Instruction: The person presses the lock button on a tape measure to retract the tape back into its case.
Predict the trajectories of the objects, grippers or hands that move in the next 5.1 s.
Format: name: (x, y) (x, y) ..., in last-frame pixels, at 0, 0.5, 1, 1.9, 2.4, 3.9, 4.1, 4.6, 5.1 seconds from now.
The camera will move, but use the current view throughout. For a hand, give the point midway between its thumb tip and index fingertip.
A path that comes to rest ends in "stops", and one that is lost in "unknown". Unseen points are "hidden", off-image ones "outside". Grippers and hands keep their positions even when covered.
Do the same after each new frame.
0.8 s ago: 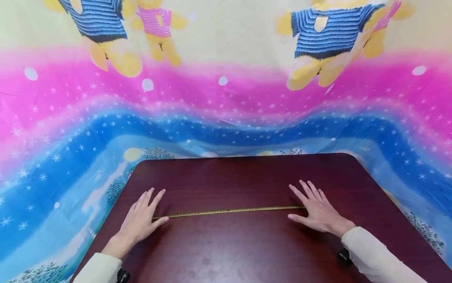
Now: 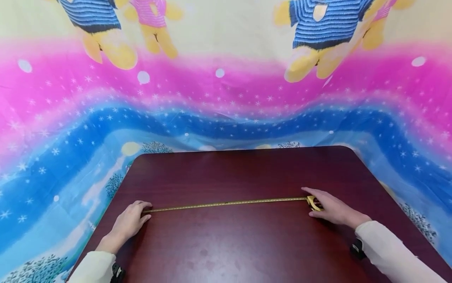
yellow and black tape measure: (314, 203) (317, 204) (317, 200) (321, 198) (321, 198) (325, 199) (322, 199) (318, 199) (313, 200)
left hand: (152, 213) (143, 215) (141, 210) (145, 204) (147, 202) (145, 199) (146, 200) (149, 200) (152, 200)
right hand: (308, 202) (312, 205) (313, 197) (317, 198) (320, 202) (322, 198) (321, 197) (317, 198) (313, 198)

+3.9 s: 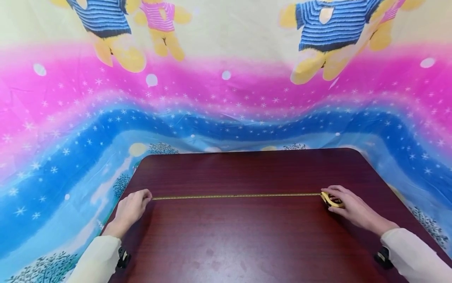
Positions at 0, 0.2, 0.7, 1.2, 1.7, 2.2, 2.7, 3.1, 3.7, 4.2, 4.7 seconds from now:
yellow and black tape measure: (332, 200) (330, 200) (326, 200) (322, 200) (319, 200) (316, 199) (314, 198) (311, 199) (305, 197) (302, 198) (300, 200)
left hand: (152, 199) (153, 199) (156, 199) (159, 200) (162, 201) (164, 200) (166, 201) (168, 202) (172, 202) (174, 202) (177, 202)
right hand: (329, 200) (327, 200) (323, 200) (319, 200) (316, 200) (313, 200) (311, 198) (308, 199) (303, 198) (299, 199) (298, 200)

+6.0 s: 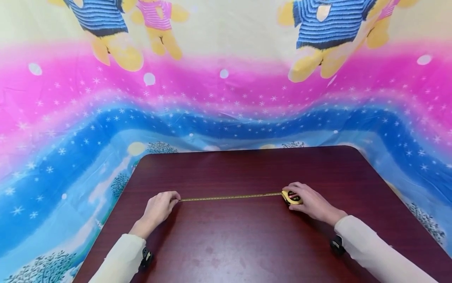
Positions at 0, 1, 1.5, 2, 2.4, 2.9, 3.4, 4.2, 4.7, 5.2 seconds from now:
yellow and black tape measure: (292, 197) (285, 196) (281, 196) (278, 197) (274, 196) (271, 196) (267, 200) (258, 198) (255, 198) (251, 200)
left hand: (180, 200) (182, 200) (183, 200) (187, 199) (188, 199) (191, 199) (194, 200) (203, 201) (206, 201) (214, 201)
right hand: (289, 199) (282, 198) (278, 198) (275, 199) (271, 198) (267, 198) (262, 202) (254, 200) (250, 201) (247, 202)

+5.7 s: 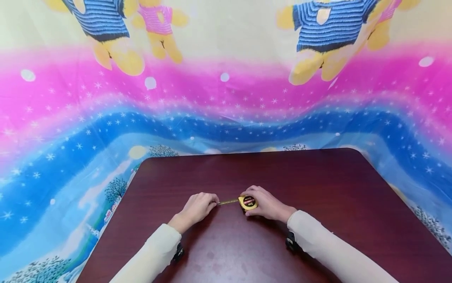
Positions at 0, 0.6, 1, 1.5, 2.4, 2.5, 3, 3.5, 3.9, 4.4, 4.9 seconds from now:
yellow and black tape measure: (248, 203) (244, 203) (241, 203) (239, 204) (239, 203) (240, 203) (245, 200) (254, 196) (259, 194) (267, 189) (274, 188)
left hand: (220, 204) (226, 203) (230, 202) (230, 203) (232, 200) (232, 200) (228, 199) (216, 199) (206, 198) (204, 201) (203, 201)
right hand: (245, 206) (240, 207) (237, 206) (236, 207) (236, 207) (237, 206) (242, 204) (250, 198) (255, 196) (264, 191) (272, 189)

